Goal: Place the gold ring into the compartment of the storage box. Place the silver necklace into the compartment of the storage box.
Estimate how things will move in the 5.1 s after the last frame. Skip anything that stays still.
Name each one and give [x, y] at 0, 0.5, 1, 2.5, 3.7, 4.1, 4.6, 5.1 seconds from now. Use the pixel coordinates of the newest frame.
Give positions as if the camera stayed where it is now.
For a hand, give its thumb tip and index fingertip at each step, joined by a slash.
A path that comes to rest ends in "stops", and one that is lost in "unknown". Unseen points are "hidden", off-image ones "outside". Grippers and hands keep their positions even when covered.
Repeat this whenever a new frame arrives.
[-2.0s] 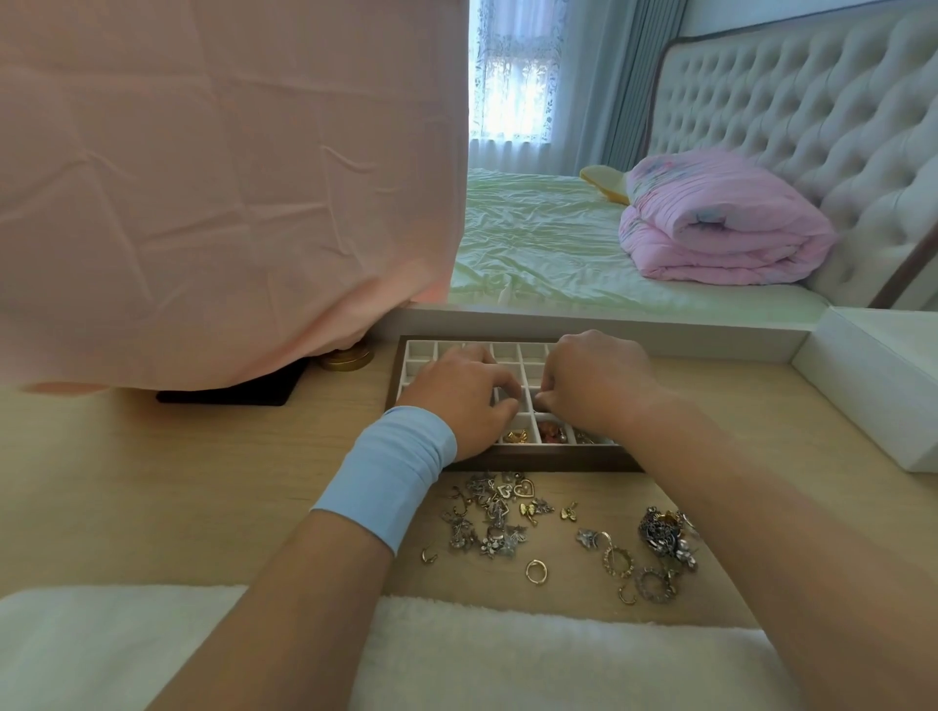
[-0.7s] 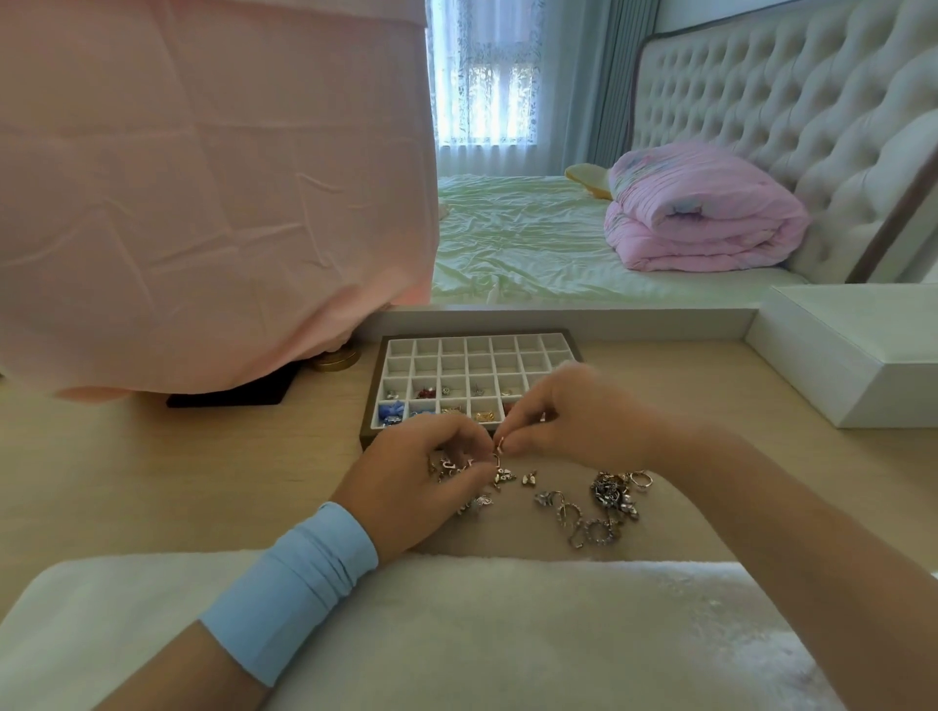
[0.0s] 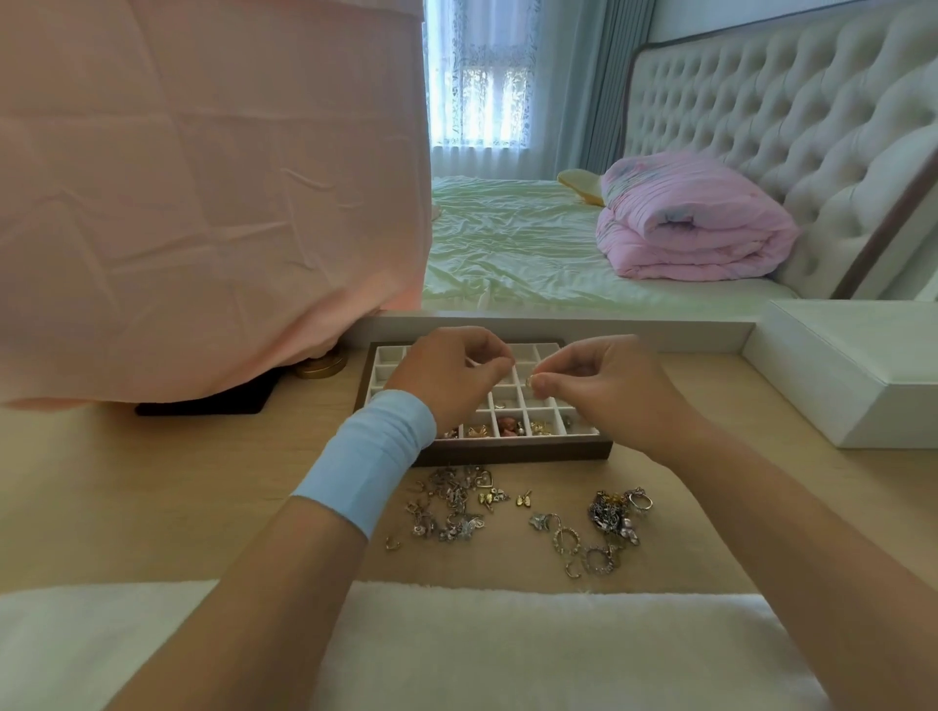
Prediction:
gold ring: [531, 383] [498, 397] hidden hidden [500, 403] stops
silver necklace with pendant: [608, 512] [608, 512] [608, 512] [564, 426] [467, 310] [445, 289] [390, 272] [438, 344]
left hand: [508, 358]/[516, 364] [486, 395]/[494, 378] [484, 394]/[494, 380] [567, 403]/[564, 414] [465, 276]/[478, 294] [439, 253]/[454, 268] [370, 238]/[390, 247] [433, 323]/[440, 327]
right hand: [530, 378]/[530, 378] [495, 390]/[496, 395] [495, 391]/[504, 390] [576, 431]/[558, 430] [562, 430]/[550, 443] [496, 369]/[471, 375] [485, 356]/[477, 379] [555, 276]/[552, 291]

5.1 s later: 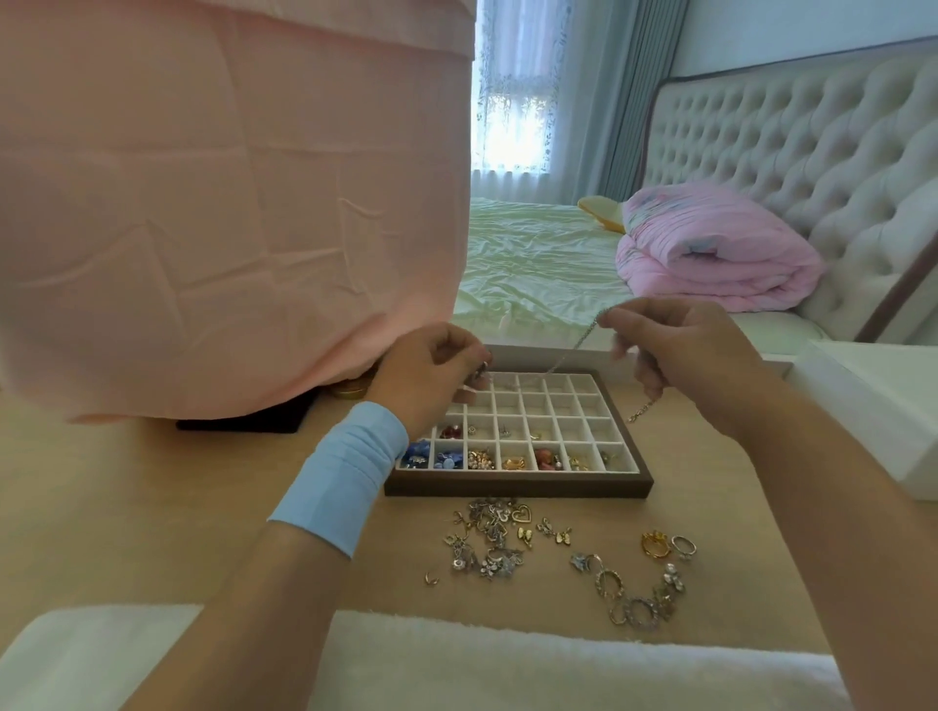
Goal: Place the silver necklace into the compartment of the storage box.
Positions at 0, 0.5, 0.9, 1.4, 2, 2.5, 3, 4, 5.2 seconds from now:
silver necklace with pendant: [482, 374] [586, 409] [583, 412] [578, 419] [580, 422] [579, 433] hidden hidden hidden
silver pearl earring: [673, 578] [673, 578] [673, 578] [673, 578] [673, 578] [673, 578] [673, 578] [582, 435] [413, 430]
left hand: [478, 353]/[484, 358] [586, 406]/[585, 407] [561, 392]/[568, 392] [586, 394]/[587, 396] [564, 391]/[572, 389] [571, 426]/[576, 425] [649, 474]/[635, 473] [587, 449]/[582, 437] [396, 417]/[410, 403]
right hand: [605, 314]/[600, 328] [612, 299]/[603, 307] [587, 331]/[584, 336] [579, 348]/[576, 355] [578, 401]/[575, 405] [578, 422]/[566, 430] [662, 541]/[649, 531] [591, 432]/[588, 441] [415, 426]/[423, 431]

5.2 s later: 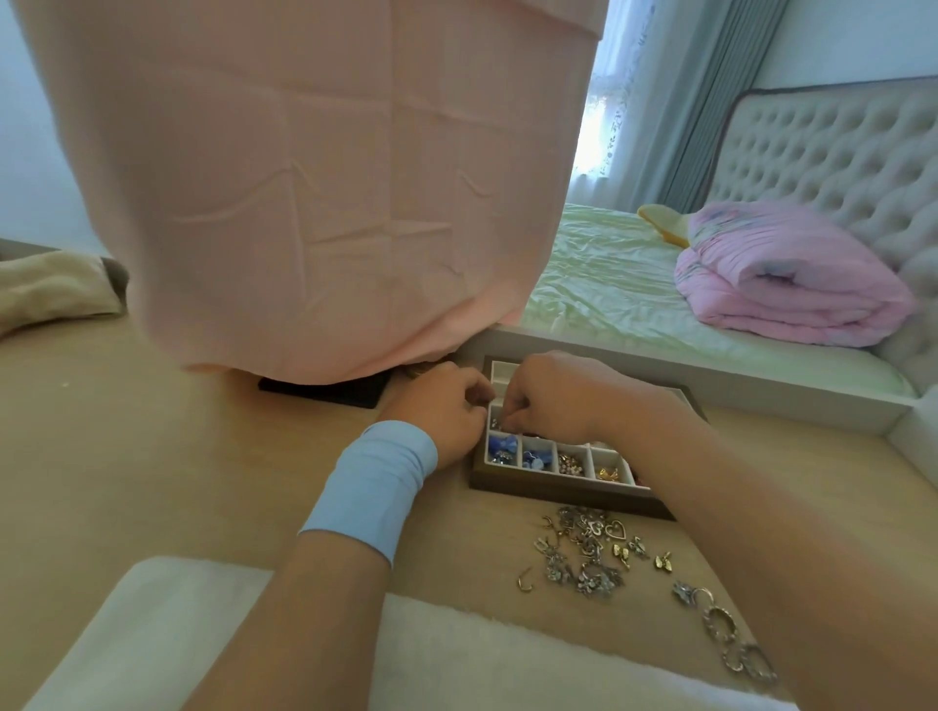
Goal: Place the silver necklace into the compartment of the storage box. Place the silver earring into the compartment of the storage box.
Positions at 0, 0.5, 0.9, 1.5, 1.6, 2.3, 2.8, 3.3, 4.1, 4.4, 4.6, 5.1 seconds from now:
gold butterfly earring: [659, 561] [659, 561] [659, 561] [659, 561] [659, 561] [670, 525] [711, 441] [692, 446] hidden hidden hidden hidden
gold butterfly earring: [671, 562] [671, 562] [671, 562] [671, 562] [671, 562] [671, 562] [671, 562] [671, 562] [690, 473] [698, 439] [694, 412] [701, 404]
left hand: [481, 407]/[495, 394] [491, 404]/[500, 396] [495, 398]/[507, 391] [637, 533]/[646, 538] [635, 541]/[642, 541] [670, 560]/[658, 544] [633, 457]/[630, 447] [640, 469]/[640, 469] [669, 543]/[669, 540] [655, 423]/[651, 420] [652, 401]/[638, 403] [655, 397]/[652, 384]
right hand: [500, 419]/[507, 425] [499, 409]/[520, 420] [509, 414]/[517, 410] [674, 551]/[650, 538] [672, 562]/[646, 544] [681, 526]/[676, 525] [708, 431]/[708, 436] [690, 438]/[683, 442] [670, 501]/[677, 501] [661, 436]/[659, 425] [659, 417]/[657, 396] [663, 400]/[658, 396]

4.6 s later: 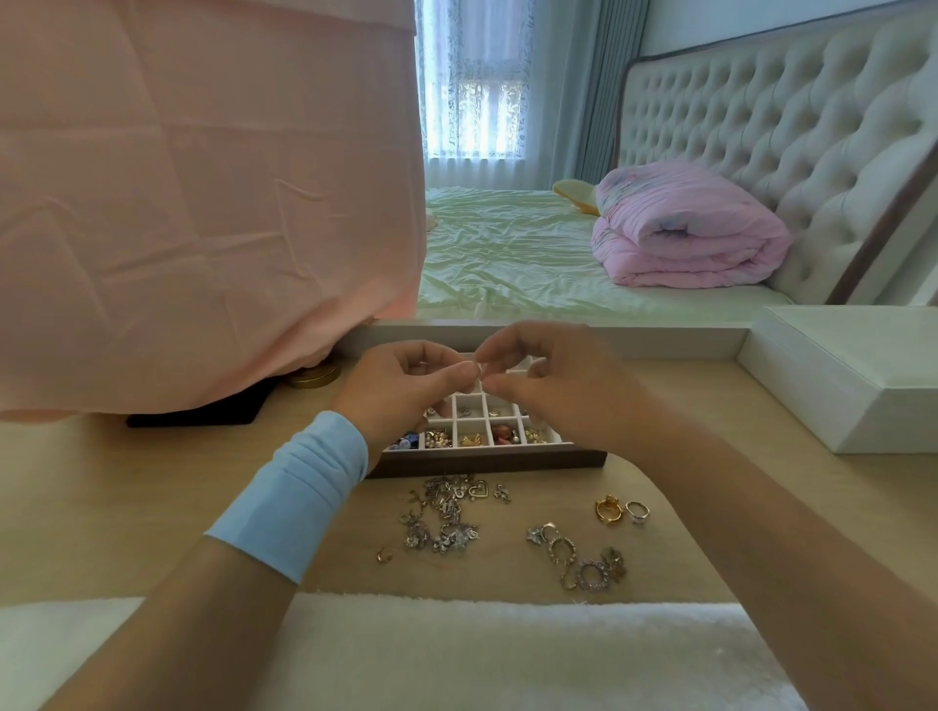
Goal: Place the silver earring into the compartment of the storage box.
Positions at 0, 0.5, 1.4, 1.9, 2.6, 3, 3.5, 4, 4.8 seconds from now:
gold butterfly earring: [481, 369] [484, 362] [560, 410] [555, 408] [553, 363] [562, 405] hidden hidden hidden
left hand: [477, 367]/[469, 370] [480, 362]/[480, 351] [538, 413]/[547, 398] [532, 398]/[545, 388] [555, 374]/[553, 359] [533, 385]/[538, 367] [535, 397]/[545, 398] [505, 446]/[510, 416] [471, 426]/[484, 423]
right hand: [483, 380]/[476, 361] [484, 363]/[477, 361] [562, 396]/[559, 402] [555, 393]/[556, 395] [549, 360]/[550, 369] [561, 393]/[557, 399] [555, 397]/[554, 402] [514, 449]/[515, 444] [488, 496]/[478, 490]

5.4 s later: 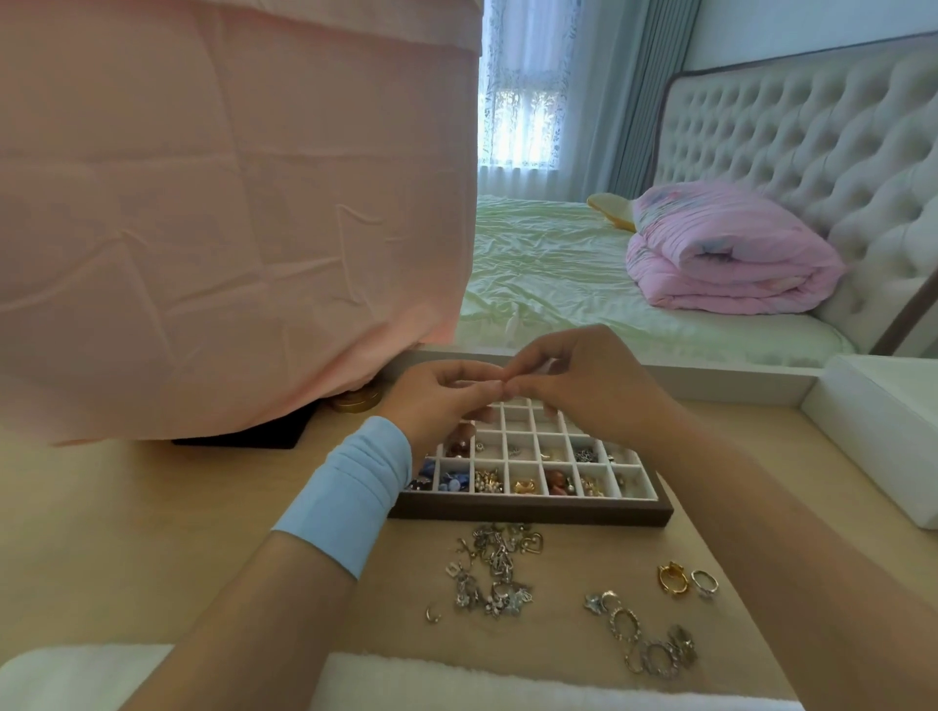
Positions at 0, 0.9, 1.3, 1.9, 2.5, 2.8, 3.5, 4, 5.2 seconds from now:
small silver earring: [503, 384] [521, 443] [514, 448] stops
silver star earring: [598, 603] [598, 603] [598, 603] [598, 603] [598, 603] [602, 597] [586, 521] [561, 476] [431, 404]
left hand: [505, 387]/[507, 379] [464, 409]/[486, 407] [465, 417]/[477, 416] [493, 429]/[501, 426] [603, 562]/[611, 550] [610, 597]/[616, 583] [581, 507]/[586, 534] [552, 466]/[559, 490] [409, 420]/[419, 395]
right hand: [502, 385]/[503, 379] [518, 434]/[521, 440] [510, 438]/[517, 444] [507, 429]/[512, 425] [652, 566]/[627, 554] [618, 584]/[617, 574] [606, 526]/[586, 527] [576, 478]/[575, 474] [430, 399]/[434, 398]

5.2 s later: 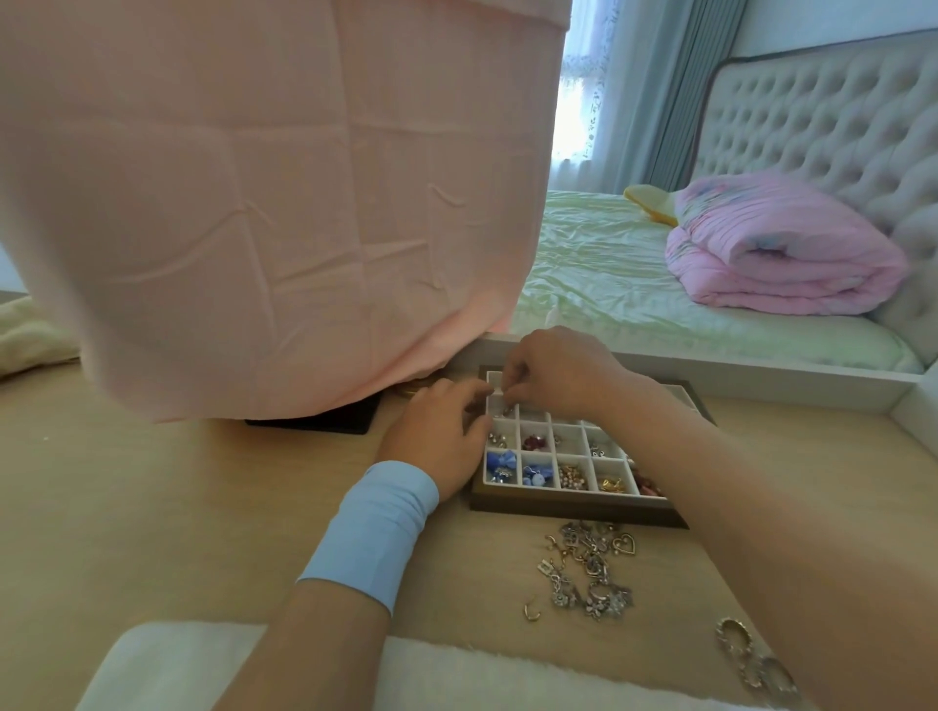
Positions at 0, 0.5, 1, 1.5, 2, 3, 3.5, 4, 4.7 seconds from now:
left hand: [487, 411]/[495, 386] [505, 414]/[503, 402] [485, 406]/[489, 389] [478, 404]/[486, 392] [479, 400]/[486, 388] [483, 406]/[495, 391] [476, 402]/[487, 395] [473, 401]/[486, 392] [491, 405]/[499, 394]
right hand: [503, 390]/[507, 390] [512, 384]/[516, 395] [508, 385]/[515, 387] [493, 398]/[495, 396] [503, 389]/[518, 377] [500, 410]/[503, 412] [492, 406]/[497, 395] [496, 406]/[515, 410] [512, 378]/[518, 382]

